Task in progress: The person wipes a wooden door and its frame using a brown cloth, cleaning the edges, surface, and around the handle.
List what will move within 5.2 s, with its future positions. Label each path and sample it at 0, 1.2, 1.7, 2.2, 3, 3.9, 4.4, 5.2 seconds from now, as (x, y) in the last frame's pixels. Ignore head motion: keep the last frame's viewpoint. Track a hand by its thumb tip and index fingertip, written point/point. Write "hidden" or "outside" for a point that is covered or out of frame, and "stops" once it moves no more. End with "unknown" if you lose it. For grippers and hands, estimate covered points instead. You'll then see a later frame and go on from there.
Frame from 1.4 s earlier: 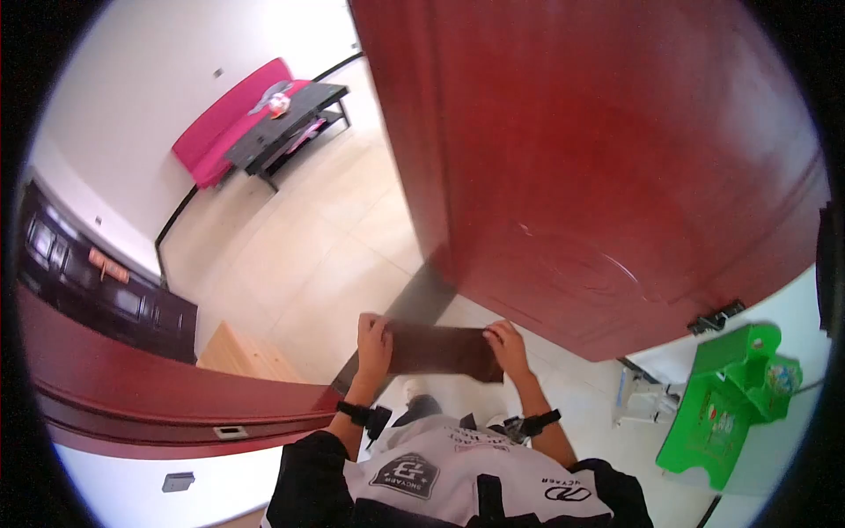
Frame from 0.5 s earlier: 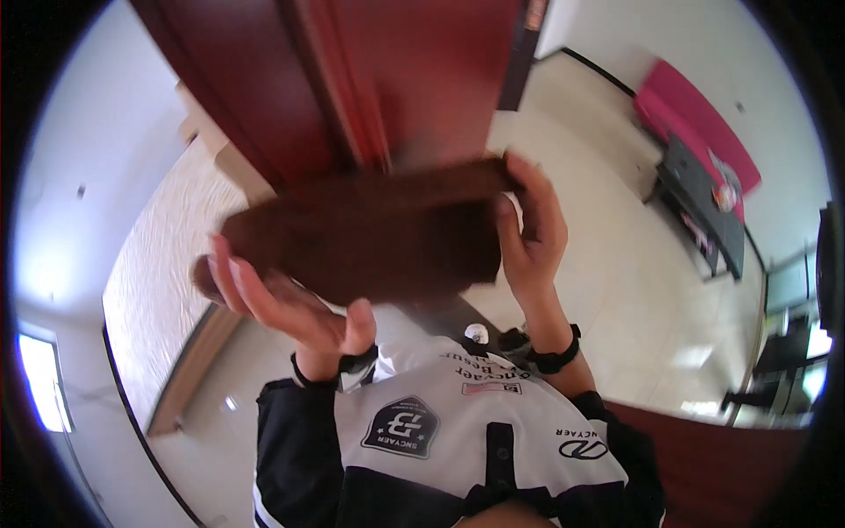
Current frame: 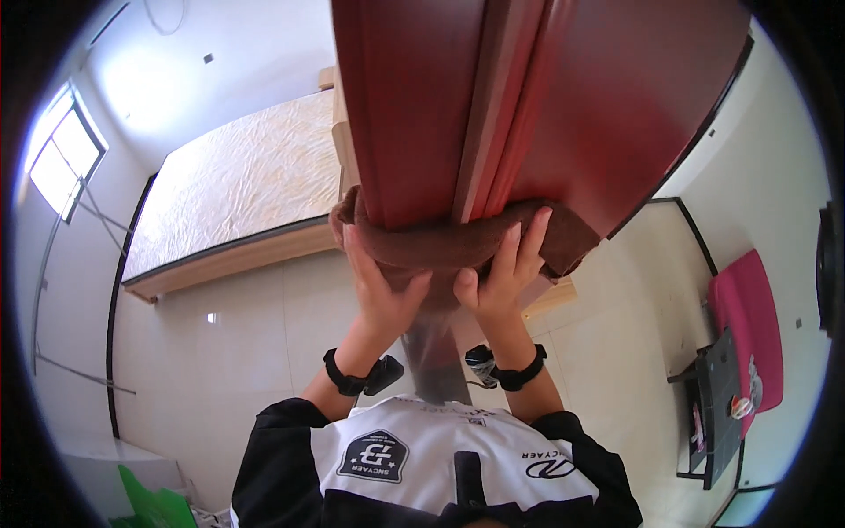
brown cloth: (449, 246) (452, 253) (455, 269) (464, 269) (475, 264) (503, 182) (461, 191) (344, 216)
left hand: (416, 266)/(340, 224) (442, 253)/(365, 193) (454, 264)/(399, 219) (452, 270)/(414, 233) (460, 258)/(433, 229) (482, 233)/(434, 172) (459, 211)/(414, 151) (312, 193)/(297, 130)
right hand: (455, 273)/(510, 219) (463, 257)/(465, 233) (468, 273)/(483, 257) (463, 278)/(487, 257) (483, 271)/(517, 245) (533, 168)/(577, 114) (517, 185)/(559, 129) (432, 273)/(445, 214)

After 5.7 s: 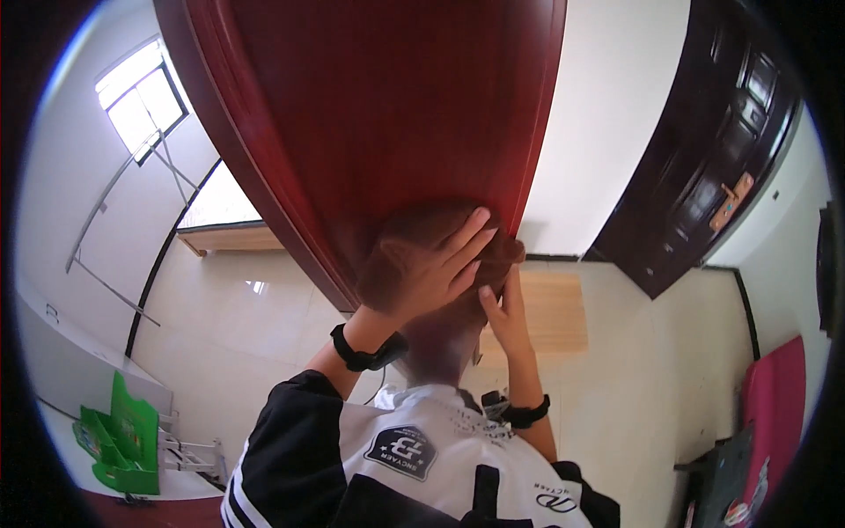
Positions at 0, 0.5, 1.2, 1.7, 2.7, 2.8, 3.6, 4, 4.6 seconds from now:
brown cloth: (429, 244) (417, 235) (368, 215) (372, 195) (301, 188) (305, 189) (364, 202) (284, 194) (274, 147)
left hand: (470, 265)/(481, 230) (385, 233)/(371, 200) (348, 230)/(312, 202) (359, 213)/(329, 196) (342, 218)/(313, 183) (346, 221)/(315, 184) (362, 250)/(316, 211) (348, 263)/(306, 220) (288, 173)/(244, 121)
right hand: (483, 288)/(506, 246) (491, 264)/(543, 228) (317, 233)/(286, 190) (502, 173)/(564, 141) (307, 167)/(278, 112) (315, 165)/(287, 108) (498, 143)/(594, 101) (262, 211)/(240, 119) (309, 119)/(279, 31)

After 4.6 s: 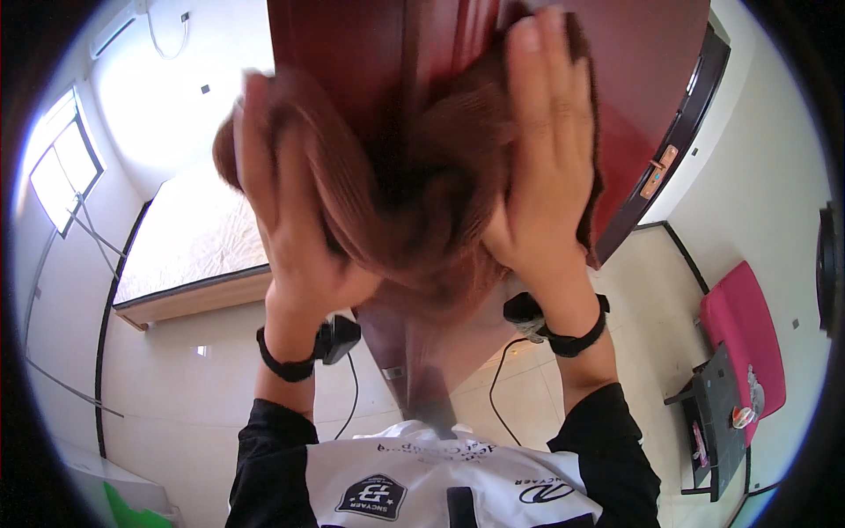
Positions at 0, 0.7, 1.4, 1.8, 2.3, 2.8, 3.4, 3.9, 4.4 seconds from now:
brown cloth: (409, 191) (416, 265) (395, 267) (419, 78) (405, 251) (435, 64) (410, 200) outside (516, 84)
left hand: (387, 226)/(324, 148) (379, 245)/(326, 175) (404, 256)/(361, 191) (378, 64)/outside (391, 263)/(357, 198) (396, 55)/outside (392, 249)/(403, 220) unknown
right hand: (456, 155)/(510, 36) (491, 196)/(561, 112) (426, 262)/(451, 200) unknown

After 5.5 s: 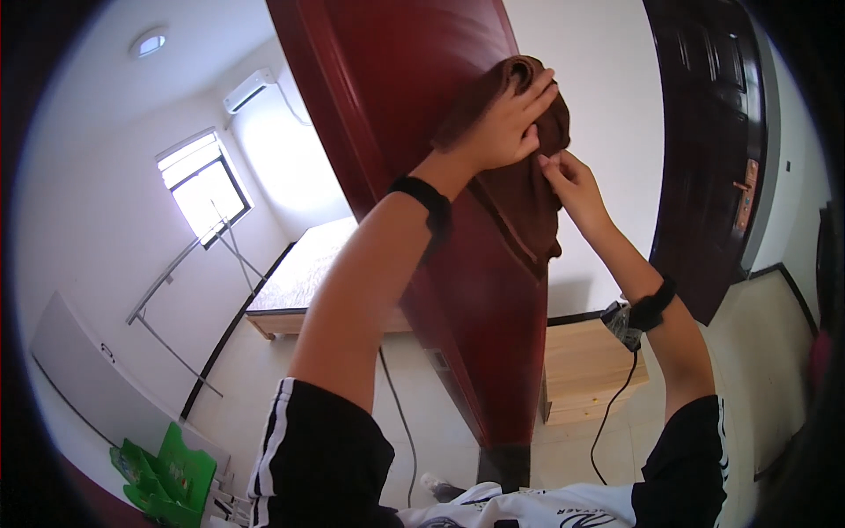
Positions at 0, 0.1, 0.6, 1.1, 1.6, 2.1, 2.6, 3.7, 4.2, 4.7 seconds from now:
brown cloth: (515, 172) (518, 167) (469, 108) (441, 65) (464, 114) (462, 94) (433, 106) (485, 184) (494, 219) (497, 253)
left hand: (535, 124)/(562, 88) (540, 125)/(566, 88) (450, 71)/(458, 29) (414, 56)/(380, 20) (442, 111)/(407, 74) (446, 114)/(406, 87) (430, 126)/(400, 99) (481, 199)/(454, 162) (493, 239)/(470, 212) (494, 276)/(476, 257)
right hand: (540, 159)/(548, 178) (545, 160)/(549, 173) (508, 100)/(538, 75) (472, 37)/outside (495, 100)/(518, 56) (438, 48)/(432, 14) (395, 61)/(367, 45) (491, 178)/(470, 139) (505, 218)/(488, 182) (508, 264)/(496, 228)

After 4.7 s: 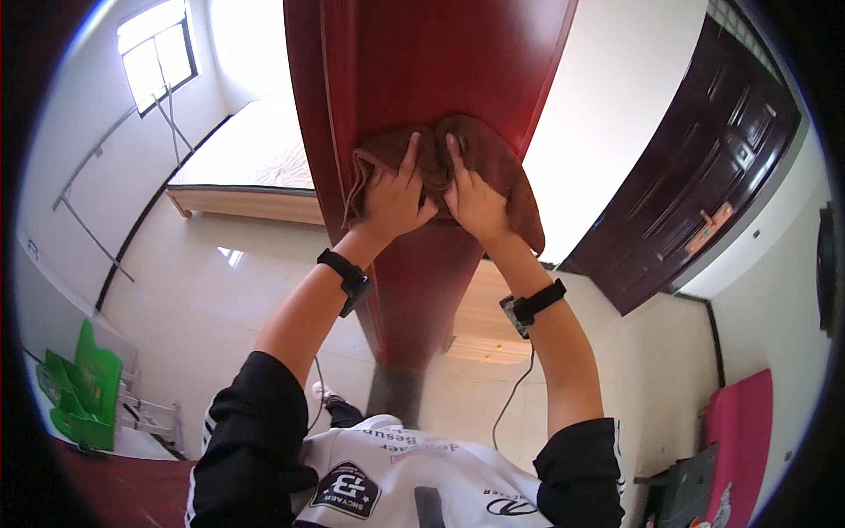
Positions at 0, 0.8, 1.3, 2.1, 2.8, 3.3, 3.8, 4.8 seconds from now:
brown cloth: (438, 169) (428, 253) (457, 305) (473, 403) (546, 426) (601, 439) (653, 454) (712, 352)
left hand: (426, 193)/(412, 167) (408, 262)/(411, 239) (441, 302)/(462, 295) (469, 377)/(482, 383) (561, 400)/(564, 399) (615, 412)/(615, 410) (670, 422)/(671, 421) (707, 340)/(707, 337)
right hand: (447, 185)/(447, 140) (441, 260)/(453, 235) (463, 315)/(491, 301) (482, 427)/(489, 430) (549, 459)/(549, 457) (597, 478)/(599, 479) (637, 489)/(634, 489) (719, 376)/(717, 372)

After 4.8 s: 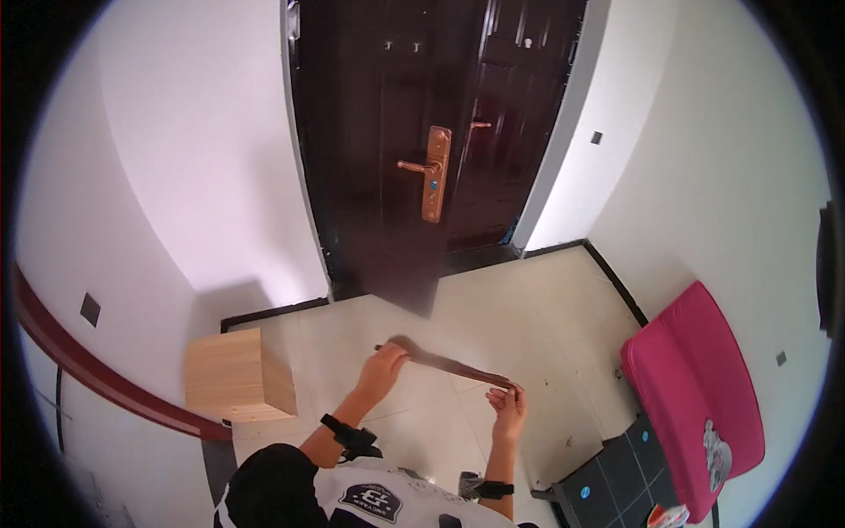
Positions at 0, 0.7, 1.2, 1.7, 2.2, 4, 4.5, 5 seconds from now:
brown cloth: (449, 366) (418, 262) (422, 106) (433, 98) (435, 93) (349, 125) (218, 188) (132, 297)
dark brown door with copper handle: (376, 145) (376, 145) (376, 145) (370, 85) (367, 106) (371, 153) stops
left hand: (403, 359)/(402, 353) (371, 247)/(375, 239) (408, 94)/(401, 74) (417, 98)/(415, 80) (417, 97)/(422, 83) (335, 118)/(344, 107) (200, 185)/(203, 174) (117, 316)/(111, 305)
right hand: (511, 390)/(507, 384) (473, 274)/(468, 270) (448, 118)/(463, 99) (448, 103)/(460, 89) (458, 94)/(462, 91) (369, 126)/(368, 118) (244, 171)/(241, 172) (145, 276)/(143, 277)

